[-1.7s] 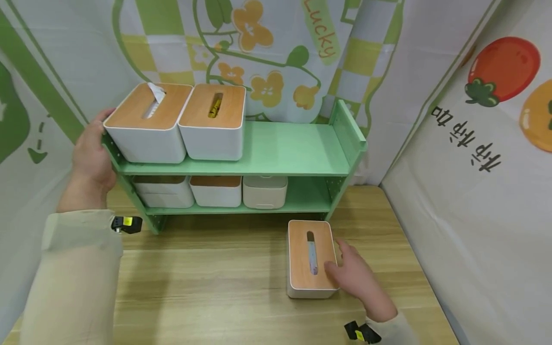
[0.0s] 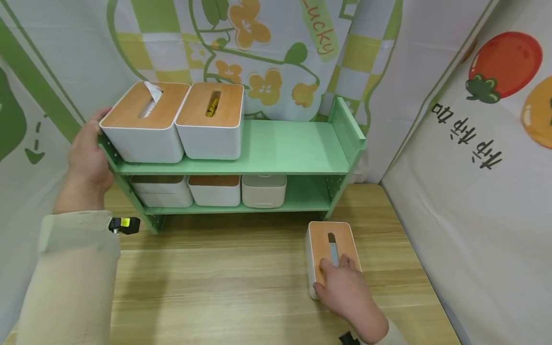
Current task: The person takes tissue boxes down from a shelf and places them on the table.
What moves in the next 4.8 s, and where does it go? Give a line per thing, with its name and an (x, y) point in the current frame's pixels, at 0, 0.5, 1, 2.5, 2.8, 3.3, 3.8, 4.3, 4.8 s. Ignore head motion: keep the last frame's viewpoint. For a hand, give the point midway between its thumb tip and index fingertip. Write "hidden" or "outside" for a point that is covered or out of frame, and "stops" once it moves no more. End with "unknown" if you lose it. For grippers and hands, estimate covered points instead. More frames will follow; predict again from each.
white tissue box with wooden lid and grey-blue pack inside: (333, 259) (346, 258) (362, 254) (392, 228) (396, 227) (401, 226) (406, 230) (409, 233) (411, 234)
right hand: (312, 277) (326, 275) (343, 270) (376, 235) (379, 234) (382, 233) (387, 238) (390, 240) (392, 242)

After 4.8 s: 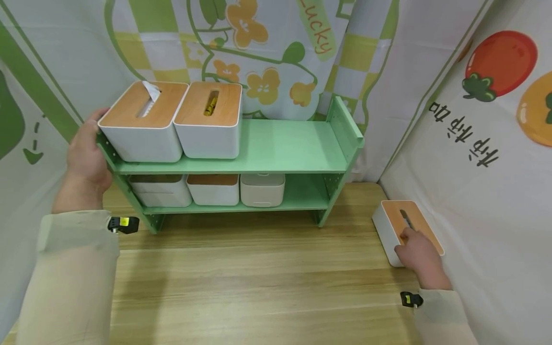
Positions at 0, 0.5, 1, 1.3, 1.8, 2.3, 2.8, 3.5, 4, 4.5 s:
right hand: (390, 240) (389, 240) (385, 231) (374, 222) (337, 208) (299, 183) (265, 161) (224, 141) (219, 134) (220, 135)

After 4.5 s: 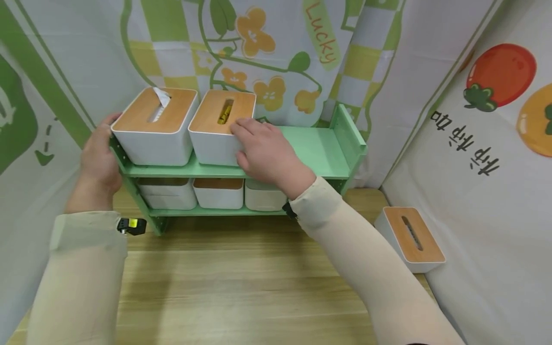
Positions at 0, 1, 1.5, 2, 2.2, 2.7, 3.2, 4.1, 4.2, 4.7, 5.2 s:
white tissue box with wooden lid and yellow pack inside: (223, 126) (231, 129) (234, 129) (244, 131) (251, 132) (271, 134) (285, 135) (306, 137) (308, 137) (320, 138) (325, 137)
right hand: (227, 140) (220, 143) (213, 146) (224, 147) (233, 146) (253, 146) (267, 148) (289, 150) (291, 150) (303, 150) (310, 150)

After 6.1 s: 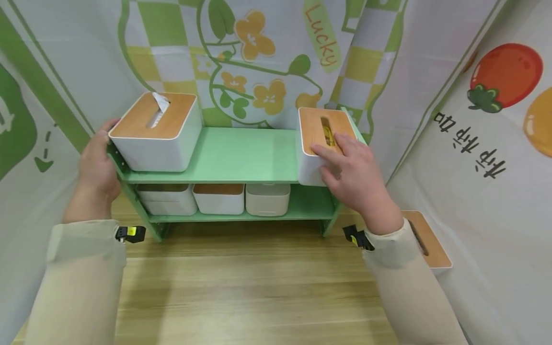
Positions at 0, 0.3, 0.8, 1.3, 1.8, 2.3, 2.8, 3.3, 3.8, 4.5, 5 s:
white tissue box with wooden lid and yellow pack inside: (328, 144) (326, 147) (325, 152) (321, 156) (318, 158) (318, 158) (320, 158) (320, 158) (321, 158) (319, 160) (320, 163)
right hand: (310, 158) (309, 159) (304, 164) (299, 170) (300, 171) (310, 170) (341, 164) (349, 166) (340, 159) (337, 157) (335, 159)

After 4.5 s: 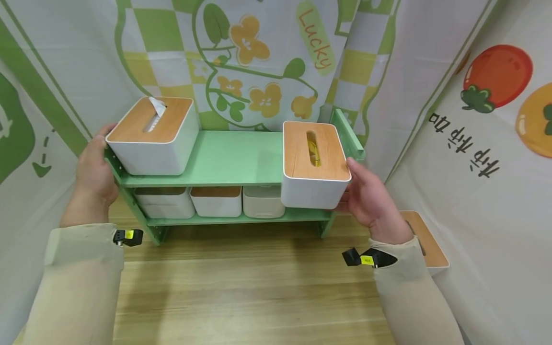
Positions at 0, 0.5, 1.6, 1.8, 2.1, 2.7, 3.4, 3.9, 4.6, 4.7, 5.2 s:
white tissue box with wooden lid and yellow pack inside: (314, 162) (315, 164) (318, 170) (320, 175) (321, 181) (327, 199) (327, 219) (325, 237) (325, 255) (324, 257) (321, 263)
right hand: (332, 158) (330, 160) (332, 166) (334, 169) (336, 176) (341, 195) (339, 213) (339, 225) (335, 241) (335, 243) (330, 250)

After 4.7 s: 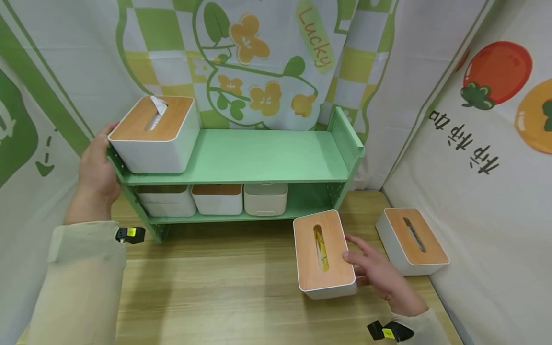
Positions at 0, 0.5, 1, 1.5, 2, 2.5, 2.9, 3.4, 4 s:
white tissue box with wooden lid and yellow pack inside: (324, 254) (322, 260) (323, 265) (329, 263) (334, 263) (332, 263) (339, 263) (351, 261) (364, 253)
right hand: (335, 240) (331, 248) (332, 252) (338, 253) (343, 251) (313, 265) (319, 271) (327, 271) (339, 261)

